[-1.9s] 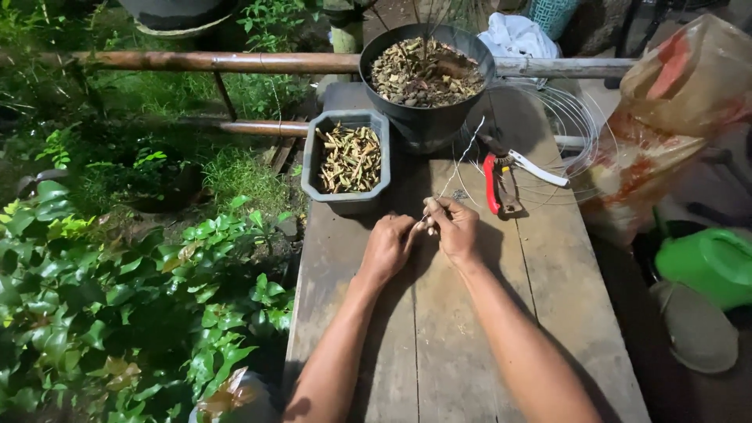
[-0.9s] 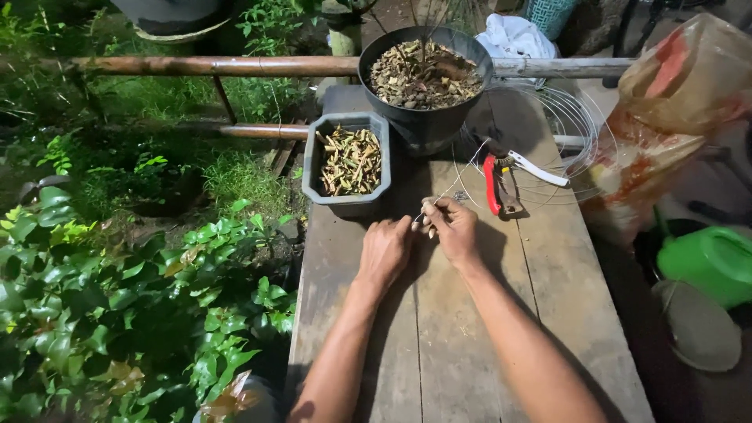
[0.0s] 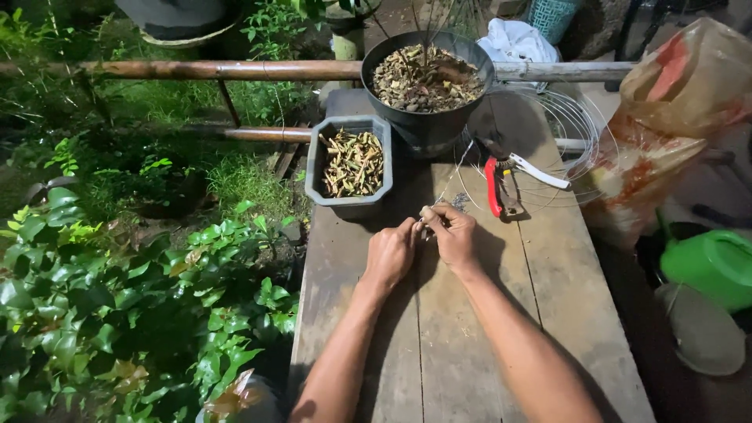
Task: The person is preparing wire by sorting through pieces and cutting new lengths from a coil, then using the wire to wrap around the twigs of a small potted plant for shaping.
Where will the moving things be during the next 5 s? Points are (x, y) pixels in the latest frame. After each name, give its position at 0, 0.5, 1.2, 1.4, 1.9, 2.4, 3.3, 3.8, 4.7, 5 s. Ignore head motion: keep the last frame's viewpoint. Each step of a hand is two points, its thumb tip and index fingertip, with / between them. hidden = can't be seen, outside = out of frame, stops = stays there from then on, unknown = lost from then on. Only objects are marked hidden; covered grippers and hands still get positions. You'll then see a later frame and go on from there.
thin silver wire piece: (450, 180) (451, 189) (448, 188) (447, 191) (448, 195) (451, 197) (448, 197) (440, 200) (463, 202) (456, 190)
left hand: (417, 225)/(413, 236) (421, 228)/(414, 239) (414, 223)/(407, 225) (412, 227)/(407, 231) (409, 233)/(405, 238) (405, 234)/(402, 240) (412, 233)/(403, 238) (412, 234)/(407, 241) (414, 232)/(414, 230) (417, 226)/(417, 231)
right hand: (425, 209)/(424, 219) (439, 200)/(435, 203) (419, 206)/(414, 206) (416, 205)/(410, 216) (430, 202)/(423, 212) (438, 198)/(429, 206) (440, 197)/(432, 210) (429, 201)/(423, 216) (481, 185)/(466, 196) (430, 203)/(427, 211)

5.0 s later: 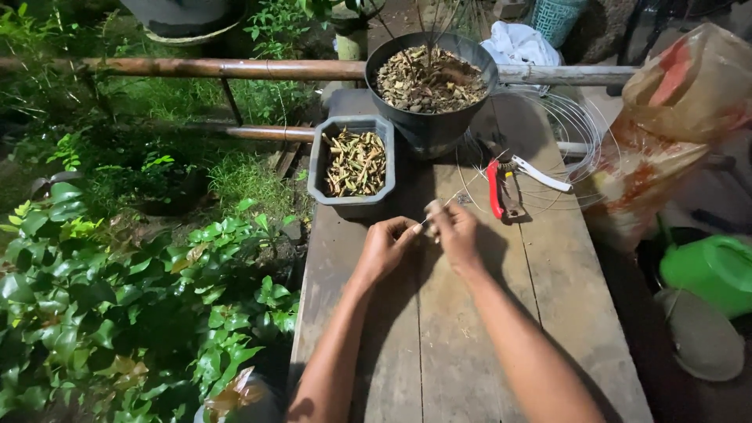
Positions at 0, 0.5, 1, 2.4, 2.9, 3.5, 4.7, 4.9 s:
thin silver wire piece: (461, 192) (476, 182) (462, 170) (452, 162) (434, 172) (417, 178) (417, 221) (417, 219)
left hand: (421, 227)/(421, 232) (422, 224)/(424, 227) (425, 223)/(426, 225) (428, 225)/(430, 227) (419, 219)/(420, 224) (417, 221)/(420, 235) (405, 212)/(413, 221) (406, 212)/(413, 221)
right hand: (434, 204)/(430, 212) (460, 190)/(447, 204) (436, 204)/(431, 221) (435, 210)/(430, 221) (429, 215)/(428, 222) (420, 215)/(424, 222) stops

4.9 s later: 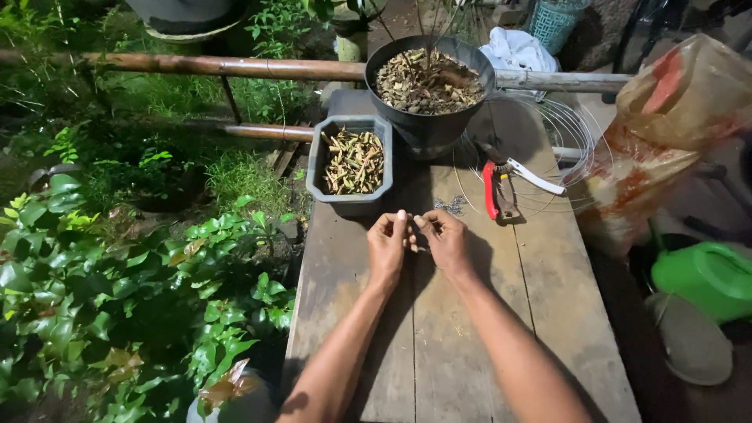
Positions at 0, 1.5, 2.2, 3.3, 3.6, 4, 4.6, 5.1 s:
thin silver wire piece: (412, 220) (478, 183) (455, 202) (442, 211) stops
right hand: (418, 217)/(420, 223) (429, 210)/(424, 223) (429, 208)/(419, 217) (422, 210)/(418, 213) (423, 211)/(418, 214) (419, 212)/(416, 215) (430, 207)/(424, 217) (432, 205)/(419, 216)

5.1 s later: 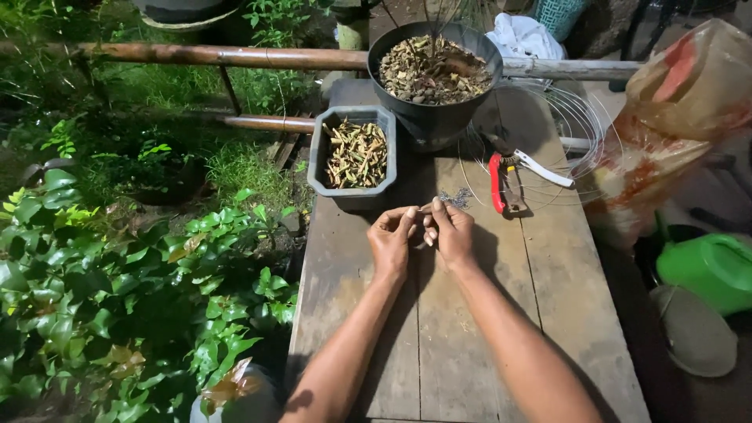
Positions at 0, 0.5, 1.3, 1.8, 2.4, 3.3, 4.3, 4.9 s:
thin silver wire piece: (442, 204) (435, 208) (437, 204) (433, 206) (427, 205) (427, 214) (411, 212) (414, 208)
red and white pruning shears: (510, 163) (510, 163) (510, 163) (510, 163) (510, 163) (510, 163) (497, 165) (546, 145)
left hand: (414, 208)/(412, 209) (403, 205)/(406, 210) (401, 205)/(404, 206) (412, 206)/(411, 207) (404, 207)/(404, 209) (378, 221)/(379, 229) (422, 229)/(417, 241) (423, 230)/(415, 246)
right hand: (436, 198)/(423, 209) (434, 200)/(419, 205) (442, 197)/(428, 202) (437, 200)/(426, 199) (439, 198)/(427, 199) (473, 180)/(458, 189) (474, 174)/(519, 136) (524, 153)/(543, 138)

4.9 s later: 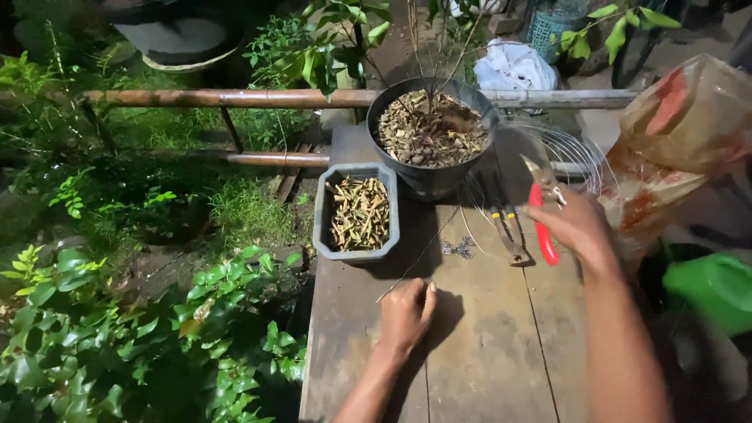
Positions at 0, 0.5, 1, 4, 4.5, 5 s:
red and white pruning shears: (545, 200) (547, 238) (519, 227) (404, 113) (410, 110) (433, 126)
left hand: (429, 286)/(422, 303) (414, 124)/(397, 88) (397, 75)/(396, 70) unknown
right hand: (524, 208)/(542, 190) (544, 256)/(525, 227) (516, 243)/(499, 210) (409, 134)/(419, 98) (408, 122)/(408, 106) (438, 124)/(436, 136)

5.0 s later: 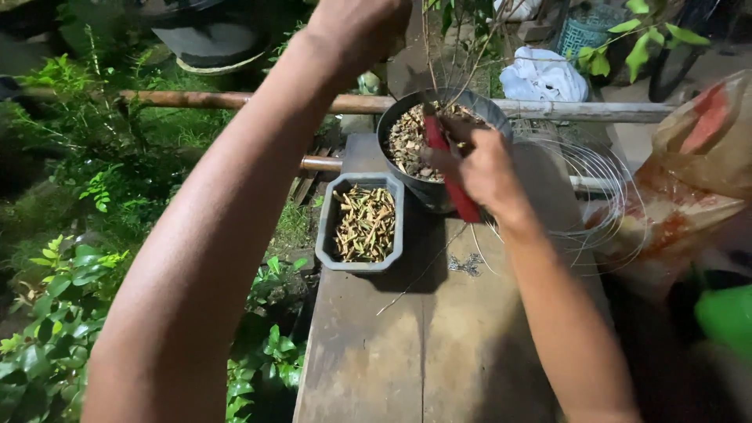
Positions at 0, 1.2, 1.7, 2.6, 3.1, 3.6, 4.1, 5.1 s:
red and white pruning shears: (438, 143) (492, 129) (474, 54) (466, 40) (525, 113) (511, 174) (493, 102) (471, 75)
left hand: (387, 12)/(388, 36) outside outside (385, 16)/outside (429, 101)/(439, 99) (425, 31)/(425, 13) (438, 24)/(438, 34) (429, 30)/(427, 51)
right hand: (444, 141)/(442, 153) (472, 130)/(486, 101) (460, 60)/(459, 60) (450, 45)/(449, 25) (513, 122)/(508, 112) (499, 172)/(493, 153) (479, 103)/(477, 106) (456, 74)/(468, 54)

